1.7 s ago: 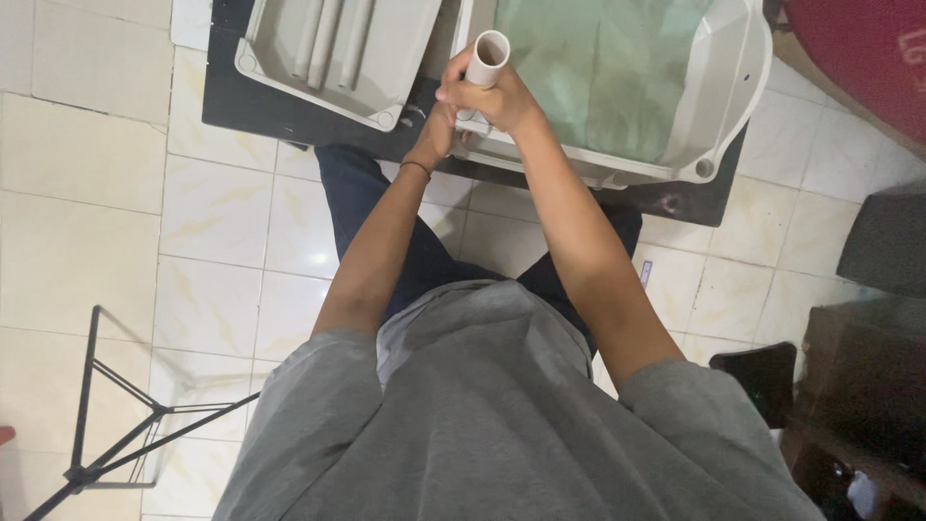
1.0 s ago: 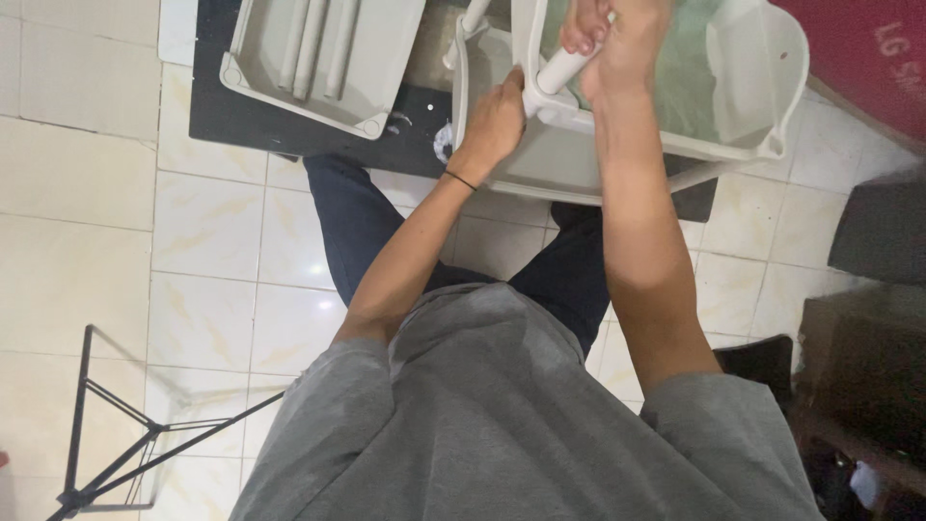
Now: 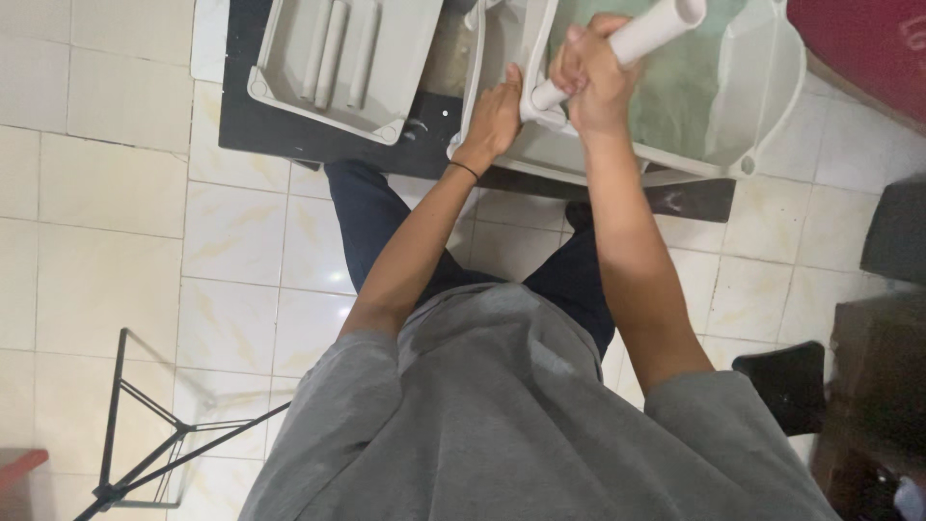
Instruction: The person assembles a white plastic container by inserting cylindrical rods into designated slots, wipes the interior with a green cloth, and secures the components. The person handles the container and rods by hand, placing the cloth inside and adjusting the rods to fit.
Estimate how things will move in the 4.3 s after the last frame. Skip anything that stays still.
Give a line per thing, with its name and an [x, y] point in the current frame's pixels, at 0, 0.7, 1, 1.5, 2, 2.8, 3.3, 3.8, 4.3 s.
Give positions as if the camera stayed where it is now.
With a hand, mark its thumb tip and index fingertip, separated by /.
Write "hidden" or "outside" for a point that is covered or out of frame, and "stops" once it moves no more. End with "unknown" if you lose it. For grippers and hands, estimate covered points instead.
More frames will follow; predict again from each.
white plastic tiered rack: [644, 80] [608, 61] [618, 66] [619, 69] [619, 69] [619, 69] [619, 69] [619, 69] [592, 72]
white plastic rod: [615, 51] [489, 71] [496, 64] [491, 83] stops
white plastic rod: [363, 55] [363, 55] [363, 55] [363, 55] [358, 64] [350, 78] [478, 174] [613, 246] [828, 304]
left hand: [515, 75]/[521, 112] [465, 83]/[484, 105] [471, 79]/[482, 98] [314, 73]/[346, 81] [333, 57]/[342, 56] [320, 69]/[335, 69] [450, 125]/[454, 119] [579, 205]/[581, 196] [680, 231]/[684, 192]
right hand: [583, 29]/[597, 48] [454, 66]/[471, 84] [470, 67]/[499, 49] [372, 152]/[366, 121] [353, 98]/[342, 70] [379, 130]/[379, 120] [509, 228]/[515, 212] [652, 269]/[642, 246] [891, 312]/[853, 305]

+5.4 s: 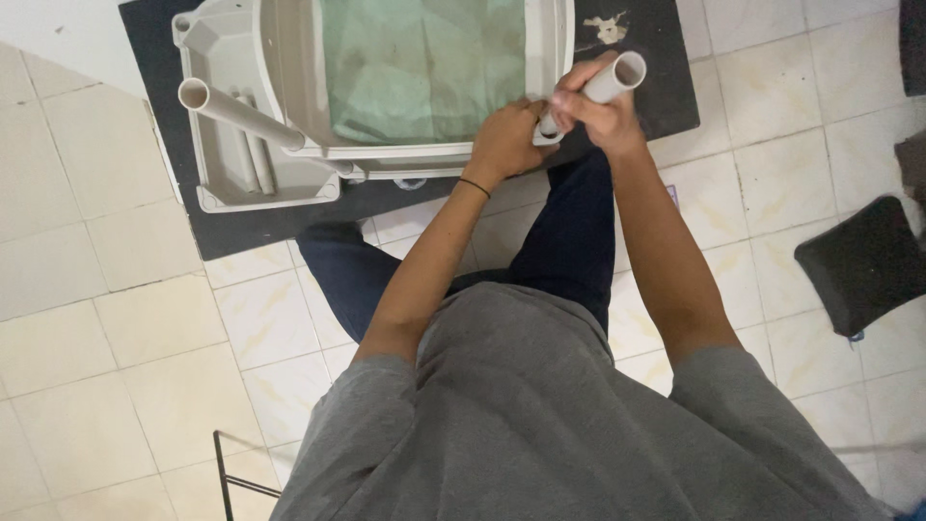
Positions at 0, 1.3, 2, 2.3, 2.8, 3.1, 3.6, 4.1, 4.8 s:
white plastic tiered rack: [420, 72] [411, 87] [428, 88] [439, 91] [448, 80] [446, 80] [449, 82] [461, 82] [470, 59]
white plastic rod: [590, 95] [563, 60] [580, 56] [602, 50] [610, 34] [610, 32] [607, 33] [632, 82] [656, 79]
left hand: [555, 150]/[548, 107] [559, 145]/[544, 126] [561, 133]/[558, 125] [576, 153]/[568, 137] [574, 149]/[568, 129] [573, 162]/[567, 146] [571, 155]/[566, 130] [585, 167]/[585, 141] [580, 161]/[573, 144]
right hand: [561, 95]/[572, 105] [537, 42]/[553, 57] outside/[587, 23] [596, 15]/[611, 41] outside/[609, 34] [582, 1]/[605, 35] [587, 11]/[611, 41] [604, 61]/[620, 78] [615, 68]/[632, 84]

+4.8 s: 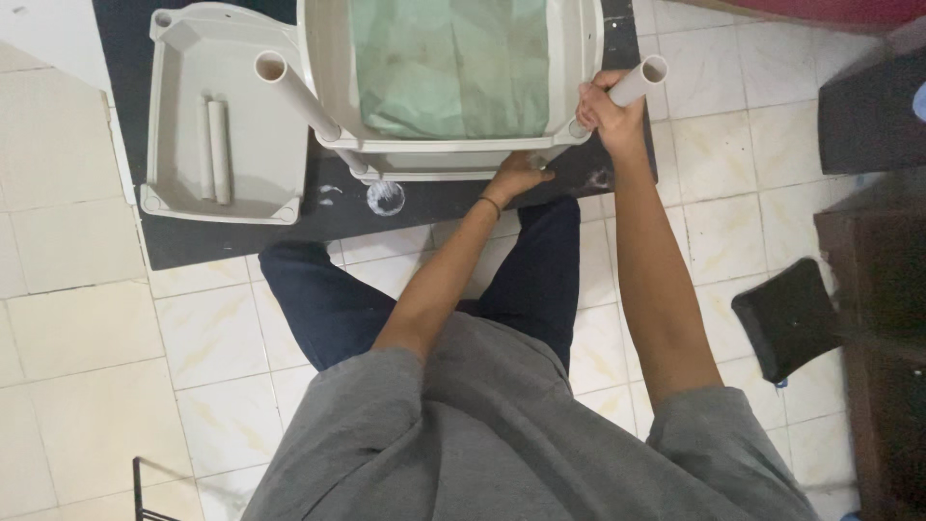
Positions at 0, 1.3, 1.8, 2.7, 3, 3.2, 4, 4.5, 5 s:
white plastic tiered rack: [451, 72] [489, 50] [489, 50] [489, 50] [489, 50] [489, 50] [454, 48] [453, 40] [455, 49]
white plastic rod: [622, 94] [613, 78] stops
white plastic rod: [220, 151] [220, 151] [220, 151] [237, 133] [227, 121] [233, 100] [274, 32] [276, 31] [314, 105]
left hand: [549, 174]/[543, 159] [316, 151]/[333, 140] [259, 147]/[280, 140] [215, 144]/[233, 149] [236, 139]/[249, 143] [266, 138]/[262, 134] [317, 52]/[294, 51] [319, 70]/[305, 57] [350, 125]/[349, 144]
right hand: [585, 86]/[600, 102] [632, 91]/[700, 72] [382, 183]/[379, 164] [261, 158]/[260, 142] [261, 162]/[242, 127] [285, 184]/[264, 133] [428, 137]/[433, 136] [439, 133]/[445, 127] [501, 143]/[507, 129]

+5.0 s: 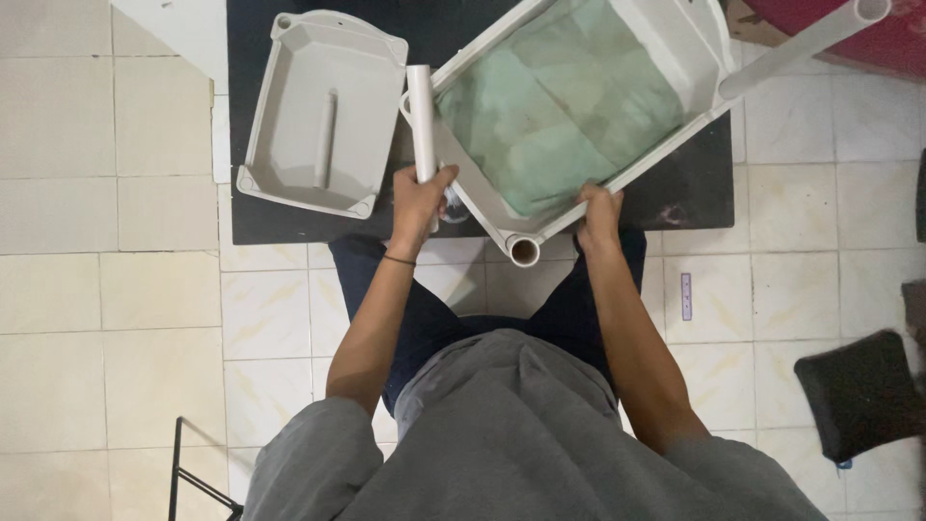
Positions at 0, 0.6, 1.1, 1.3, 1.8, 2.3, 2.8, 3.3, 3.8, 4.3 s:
white plastic tiered rack: [564, 104] [549, 106] [542, 107] [542, 107] [542, 108] [585, 135] [558, 115] [584, 112] [596, 129] [601, 120]
white plastic rod: [424, 142] [509, 184] [381, 106] [399, 63] [433, 50] [485, 139] [510, 185] [580, 173] [559, 164] [518, 124]
left hand: [455, 166]/[450, 183] [526, 217]/[529, 223] [418, 138]/[415, 142] [436, 80]/[422, 95] [459, 91]/[452, 80] [522, 177]/[507, 188] [561, 196]/[549, 218] [598, 204]/[584, 214] [550, 211]/[538, 198] [507, 178]/[483, 138]
right hand: [585, 194]/[593, 182] [627, 140]/[609, 120] [629, 230]/[624, 229] [542, 260]/[538, 245] [542, 216]/[547, 201] [660, 224]/[660, 194] [701, 118]/[677, 99] [725, 84]/[734, 64] [563, 142]/[555, 170] [500, 107]/[520, 125]

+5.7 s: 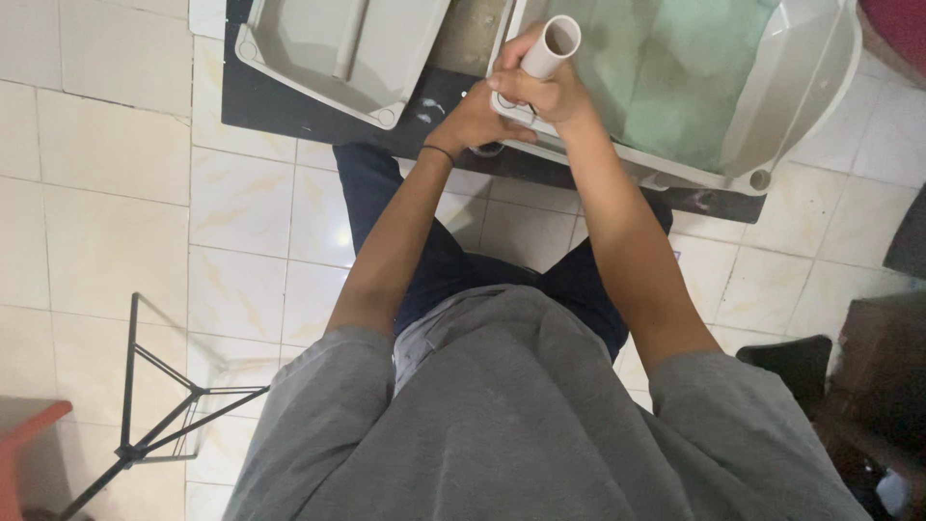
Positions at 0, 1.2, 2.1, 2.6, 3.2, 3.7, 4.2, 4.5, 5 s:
white plastic tiered rack: [666, 80] [670, 106] [672, 105] [674, 96] [675, 91] [668, 87] [670, 92] [671, 91] [664, 85]
white plastic rod: [537, 65] [543, 76] [545, 84] [549, 84] [542, 67] [544, 88] [543, 87] [545, 85] [541, 75]
left hand: [530, 140]/[528, 93] [533, 130]/[526, 122] [535, 125]/[530, 117] [538, 117]/[526, 117] [529, 129]/[527, 119] [533, 116]/[523, 120] [531, 112]/[519, 119] [527, 123]/[523, 118] [530, 111]/[518, 106]
right hand: [498, 85]/[517, 81] [510, 120]/[533, 113] [506, 107]/[532, 113] [509, 83]/[523, 101] [506, 114]/[531, 113] [508, 83]/[520, 100] [512, 72]/[522, 93] [501, 99]/[525, 111] [503, 62]/[515, 88]

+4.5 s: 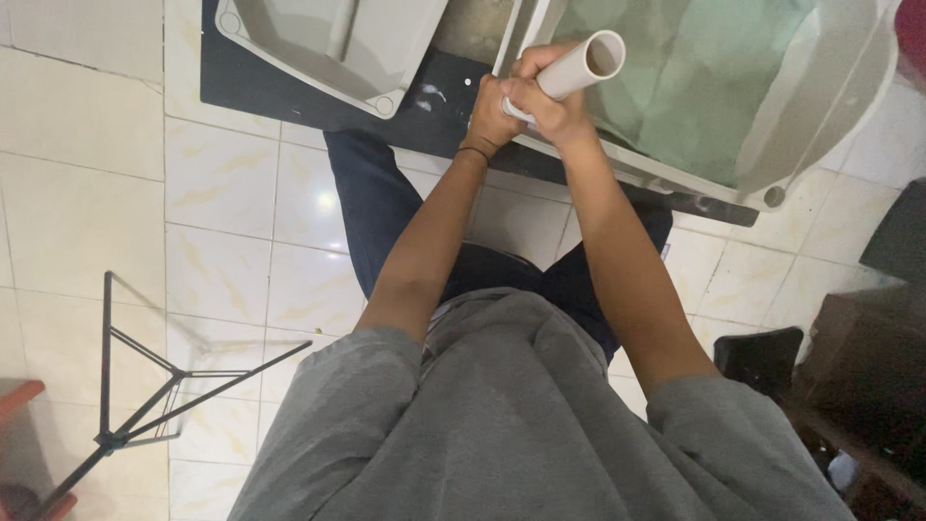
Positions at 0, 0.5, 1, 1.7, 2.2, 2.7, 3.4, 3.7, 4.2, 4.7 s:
white plastic tiered rack: [687, 80] [680, 73] [663, 40] [663, 40] [663, 40] [663, 40] [663, 40] [663, 40] [630, 47] [602, 33]
white plastic rod: [564, 75] [559, 63] [535, 61] stops
white plastic rod: [342, 29] [342, 29] [342, 29] outside outside outside [614, 268] [784, 337] outside outside
left hand: [531, 106]/[526, 101] [535, 93]/[522, 87] [497, 121]/[486, 87] [340, 17]/outside [383, 27]/outside [415, 60]/outside [510, 154]/[488, 123] [588, 176]/[572, 148] [682, 214]/[692, 165] [670, 178]/[668, 158]
right hand: [509, 84]/[535, 98] [513, 42]/[524, 71] [498, 103]/[552, 73] [395, 120]/[390, 71] [387, 94]/[397, 45] [409, 103]/[414, 62] [558, 222]/[560, 202] [676, 236]/[670, 212] [808, 190]/[786, 214] [768, 142]/[769, 165]

